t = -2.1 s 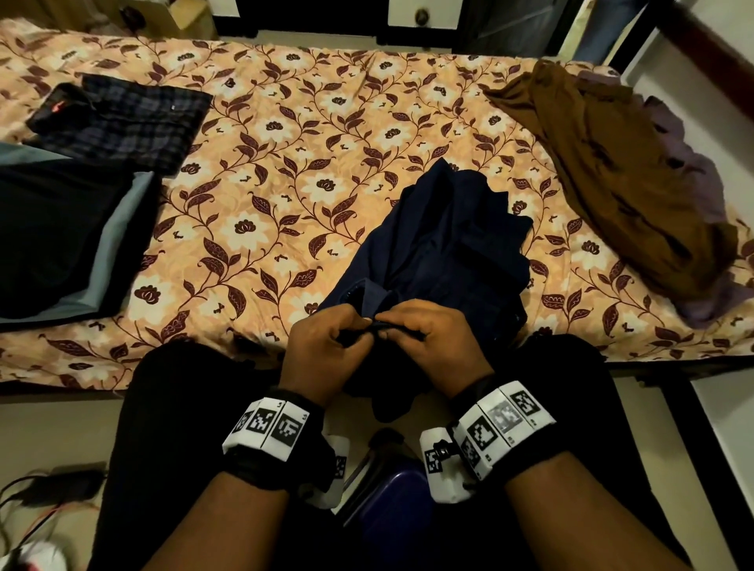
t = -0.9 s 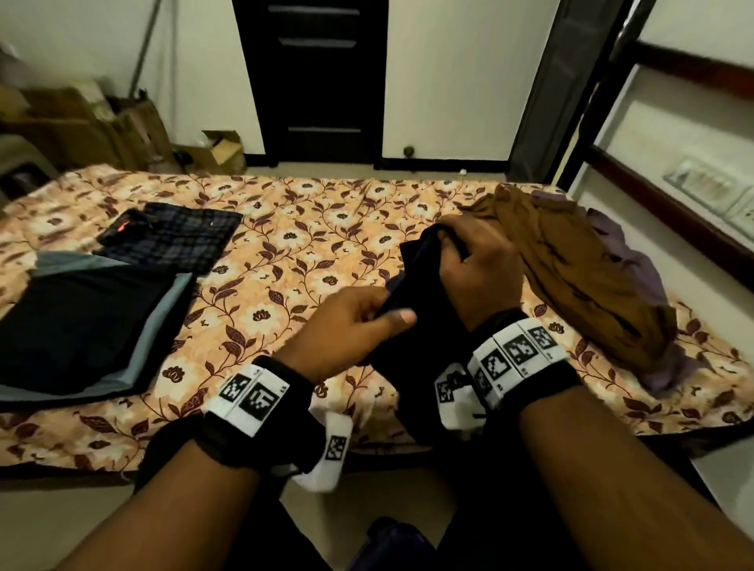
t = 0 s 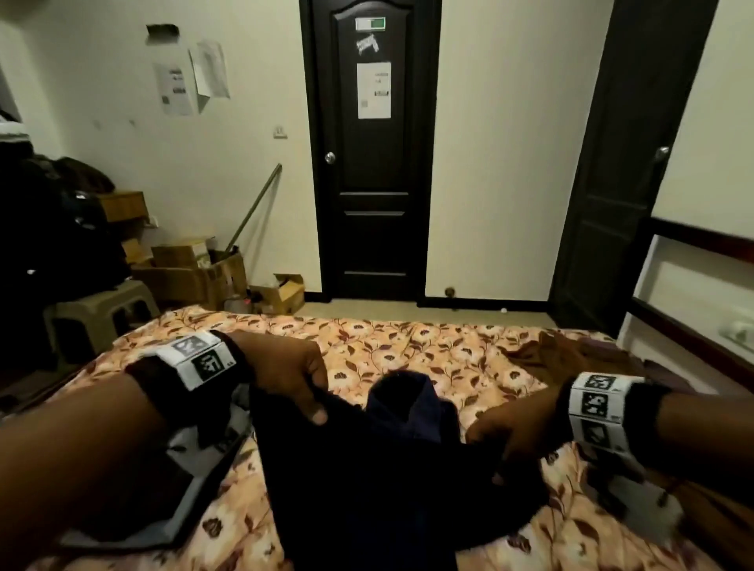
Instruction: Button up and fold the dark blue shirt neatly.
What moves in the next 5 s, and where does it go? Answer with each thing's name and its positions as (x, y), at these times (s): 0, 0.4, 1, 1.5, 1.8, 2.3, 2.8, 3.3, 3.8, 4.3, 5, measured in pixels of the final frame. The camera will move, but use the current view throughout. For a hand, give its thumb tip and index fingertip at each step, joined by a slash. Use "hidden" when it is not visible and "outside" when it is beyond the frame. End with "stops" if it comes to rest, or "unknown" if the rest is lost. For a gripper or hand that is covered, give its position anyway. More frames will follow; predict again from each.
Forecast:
dark blue shirt: (383, 477) (414, 463) (435, 537) (433, 547) (430, 549) (430, 550) (428, 544) (429, 546) (434, 570) (441, 386) (444, 529)
left hand: (329, 402)/(314, 408) (382, 382)/(394, 360) outside/(426, 565) outside outside outside outside outside (388, 518)/(392, 515) (396, 261)/(394, 260) outside
right hand: (497, 477)/(478, 470) (426, 376)/(432, 382) outside outside outside outside outside outside (444, 498)/(449, 507) (463, 284)/(480, 286) outside

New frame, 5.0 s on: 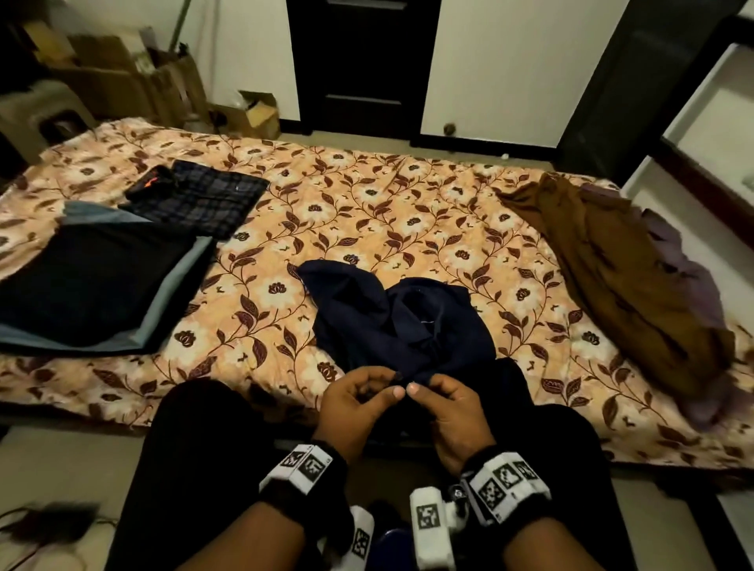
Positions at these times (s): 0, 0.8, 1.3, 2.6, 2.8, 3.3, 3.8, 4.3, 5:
dark blue shirt: (406, 341) (403, 348) (401, 349) (399, 344) (402, 348) (429, 297) (405, 313) (403, 335) (406, 340)
left hand: (397, 390)/(395, 379) (384, 394)/(386, 393) (381, 390)/(381, 394) (386, 387)/(383, 401) (379, 387)/(377, 386) (351, 137)/(334, 145) (381, 282)/(385, 268) (389, 393)/(394, 376) (389, 393)/(385, 381)
right hand: (404, 386)/(408, 395) (394, 397)/(401, 410) (394, 399)/(390, 404) (412, 380)/(411, 385) (427, 369)/(426, 375) (490, 177)/(490, 174) (433, 268)/(433, 275) (404, 391)/(406, 390) (400, 392)/(396, 387)

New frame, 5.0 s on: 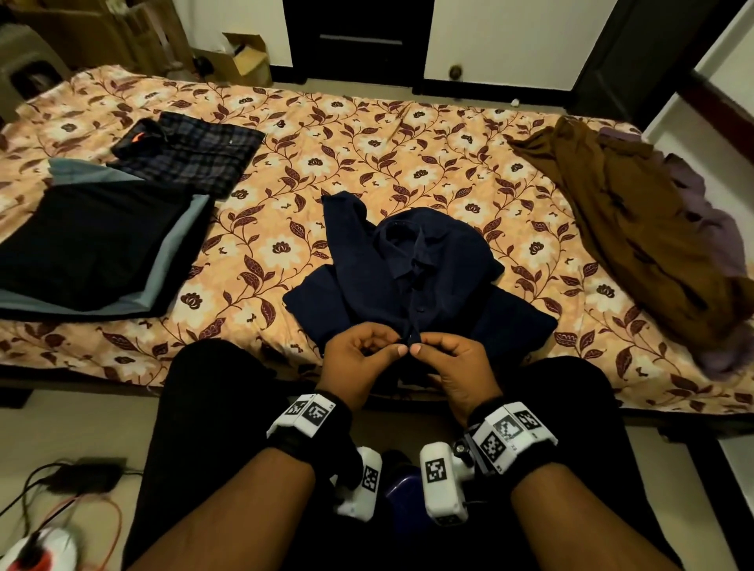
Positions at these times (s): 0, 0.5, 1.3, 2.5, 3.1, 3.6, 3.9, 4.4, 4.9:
dark blue shirt: (418, 294) (413, 293) (413, 292) (414, 286) (405, 289) (407, 276) (405, 278) (404, 277) (407, 286)
left hand: (402, 349)/(398, 336) (392, 347)/(395, 336) (403, 350)/(406, 349) (366, 285)/(358, 278) (354, 297)/(357, 282) (396, 308)/(401, 298) (402, 315)/(405, 300) (398, 310)/(402, 297) (410, 332)/(420, 321)
right hand: (413, 347)/(409, 342) (414, 351)/(406, 345) (406, 355)/(406, 354) (451, 304)/(449, 305) (422, 355)/(425, 356) (423, 307)/(411, 303) (420, 312)/(412, 306) (423, 312)/(416, 311) (416, 330)/(419, 331)

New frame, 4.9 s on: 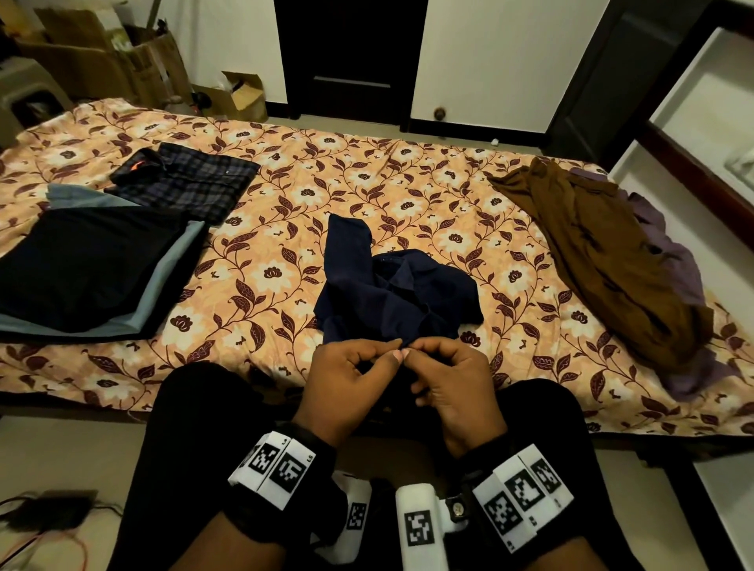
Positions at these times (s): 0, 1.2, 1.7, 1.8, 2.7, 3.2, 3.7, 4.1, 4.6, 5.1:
dark blue shirt: (395, 308) (391, 311) (388, 308) (388, 308) (377, 300) (381, 299) (384, 292) (390, 294) (397, 295) (426, 317)
left hand: (397, 351)/(407, 341) (374, 345)/(380, 350) (384, 359)/(384, 354) (376, 345)/(375, 326) (167, 243)/(184, 222) (368, 324)/(377, 310) (380, 335)/(393, 295) (381, 333)/(387, 330) (436, 337)/(429, 348) (396, 288)/(389, 288)
right hand: (403, 350)/(406, 350) (389, 355)/(393, 363) (387, 354)/(396, 338) (374, 380)/(387, 337) (507, 260)/(498, 253) (407, 327)/(413, 333) (396, 336)/(390, 329) (397, 338)/(389, 324) (468, 311)/(460, 305) (517, 295)/(531, 286)

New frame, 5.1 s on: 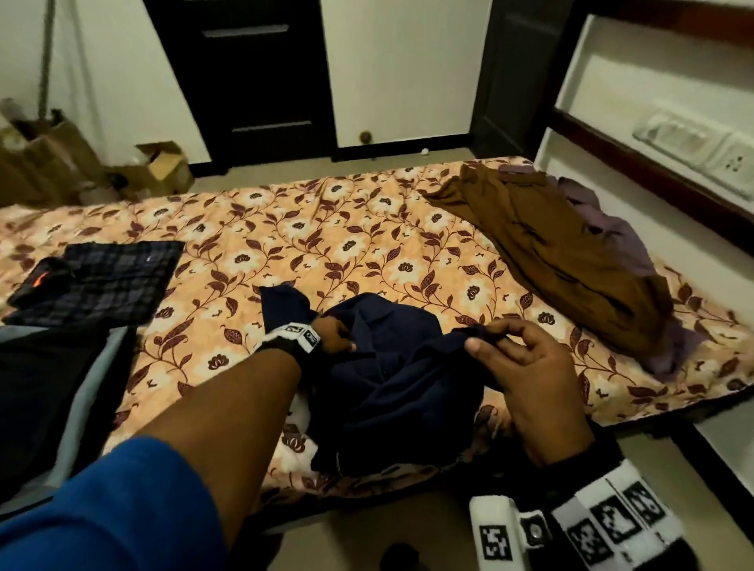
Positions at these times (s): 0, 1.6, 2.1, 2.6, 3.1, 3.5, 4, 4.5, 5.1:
dark blue shirt: (389, 379) (361, 378) outside (331, 257) (329, 304) (324, 321) (318, 325) (322, 325) (308, 313)
left hand: (354, 346)/(347, 345) (254, 338)/(243, 337) unknown
right hand: (472, 346)/(484, 333) (486, 313)/(475, 297) outside (496, 287)/(483, 275) (404, 350)/(387, 305) (381, 369)/(365, 333) (384, 405)/(393, 399) (456, 309)/(461, 309) (479, 267)/(476, 265)

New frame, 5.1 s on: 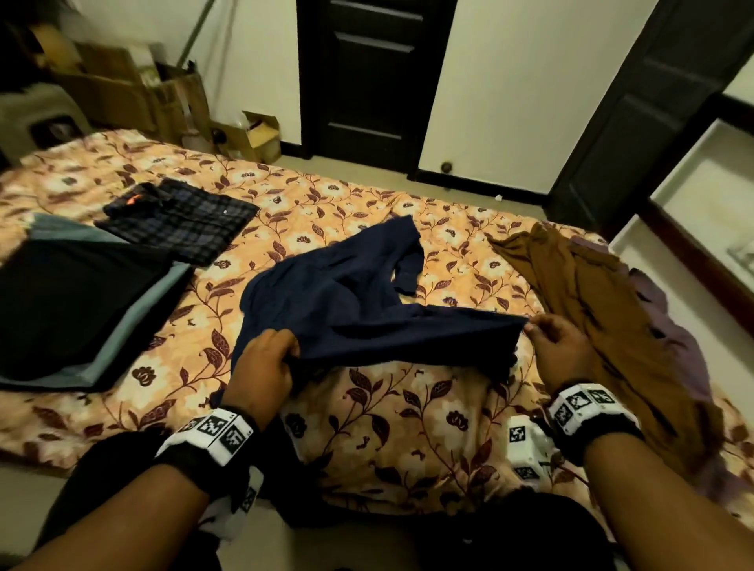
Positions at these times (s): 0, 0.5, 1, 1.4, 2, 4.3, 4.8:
dark blue shirt: (353, 312) (423, 280) (458, 284) (417, 296) (385, 245) (411, 42) outside
left hand: (277, 369)/(294, 361) (280, 179)/(286, 173) (288, 227)/(266, 223) (245, 208)/(258, 201) (248, 174)/(246, 178) outside outside
right hand: (531, 326)/(528, 323) (732, 110)/(742, 87) outside (676, 167)/(678, 184) (537, 235)/(538, 225) outside (599, 54)/(593, 48)

